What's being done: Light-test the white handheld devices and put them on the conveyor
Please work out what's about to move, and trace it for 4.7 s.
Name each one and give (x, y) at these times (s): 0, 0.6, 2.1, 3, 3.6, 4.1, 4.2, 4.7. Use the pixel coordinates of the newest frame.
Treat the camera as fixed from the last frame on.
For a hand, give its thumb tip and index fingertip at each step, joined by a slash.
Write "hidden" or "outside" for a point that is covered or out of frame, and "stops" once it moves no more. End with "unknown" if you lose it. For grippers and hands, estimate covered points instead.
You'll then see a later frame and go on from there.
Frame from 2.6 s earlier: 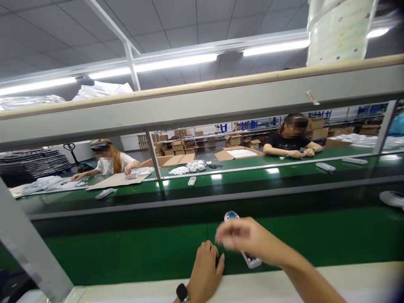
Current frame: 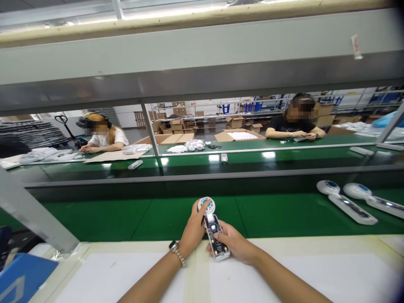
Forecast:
white handheld device with round blue head: (213, 230) (214, 229) (79, 217) stops
left hand: (202, 222)/(210, 201) (203, 221)/(210, 201) (217, 231)/(225, 230) (217, 235)/(226, 233) (215, 235)/(223, 235) stops
right hand: (212, 234)/(210, 227) (213, 232)/(210, 227) (216, 226)/(213, 224) (217, 232)/(210, 224) (216, 231)/(210, 225) (216, 232)/(209, 224) (216, 232)/(209, 224) (216, 228)/(210, 222)

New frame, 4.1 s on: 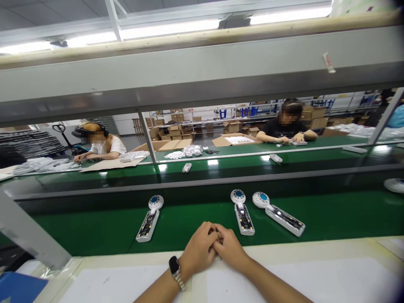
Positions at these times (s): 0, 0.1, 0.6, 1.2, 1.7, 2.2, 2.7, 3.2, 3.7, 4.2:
white handheld device with round blue head: (242, 213) (242, 213) (242, 213) (242, 213) (199, 217) (194, 213) (191, 224) (197, 233) (201, 234) (204, 233)
white handheld device with round blue head: (278, 214) (278, 214) (278, 214) (278, 214) (232, 218) (231, 213) (223, 227) (221, 229) (221, 231) (224, 229)
left hand: (213, 245)/(220, 244) (213, 245)/(220, 245) (213, 243)/(219, 242) (212, 239)/(220, 238) (202, 220)/(199, 220) (198, 214)/(192, 211) (205, 220)/(202, 213) (208, 227)/(204, 220) (211, 229)/(208, 219) (212, 228)/(208, 218)
right hand: (213, 240)/(206, 232) (213, 240)/(206, 232) (213, 237)/(207, 231) (211, 235)/(208, 229) (242, 209)/(243, 219) (230, 215)/(233, 212) (229, 222)/(226, 218) (227, 222)/(224, 216) (224, 223)/(221, 218) (223, 223)/(223, 216)

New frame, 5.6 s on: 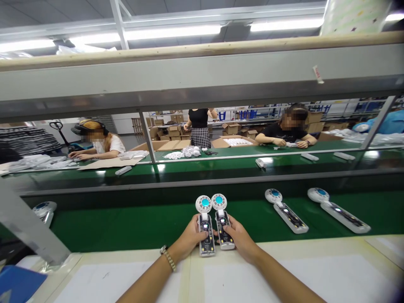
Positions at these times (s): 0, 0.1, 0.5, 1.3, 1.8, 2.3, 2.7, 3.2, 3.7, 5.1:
white handheld device with round blue head: (205, 226) (205, 226) (205, 226) (204, 226) (191, 238) (184, 212) (170, 218) stops
white handheld device with round blue head: (223, 222) (223, 222) (223, 222) (222, 222) (246, 229) (249, 212) (231, 213) stops
white handheld device with round blue head: (286, 212) (286, 212) (286, 212) (286, 212) (286, 212) (286, 212) (286, 212) (286, 212) (197, 216) (205, 231)
white handheld device with round blue head: (338, 212) (338, 212) (338, 212) (338, 212) (338, 212) (338, 212) (338, 212) (261, 215) (246, 217) (232, 223)
left hand: (211, 232)/(207, 218) (212, 233)/(208, 218) (211, 233)/(207, 218) (211, 234)/(208, 218) (190, 208)/(202, 222) (197, 216)/(183, 201) (205, 223)/(202, 212) (206, 224)/(203, 212) (203, 222)/(200, 213) (207, 221)/(206, 220)
right hand: (222, 224)/(219, 216) (221, 224)/(219, 216) (221, 225)/(219, 216) (222, 226)/(222, 213) (257, 201)/(240, 216) (245, 208)/(246, 205) (258, 207)/(255, 199) (257, 209)/(255, 202) (249, 204)/(248, 202) (231, 221)/(229, 212)

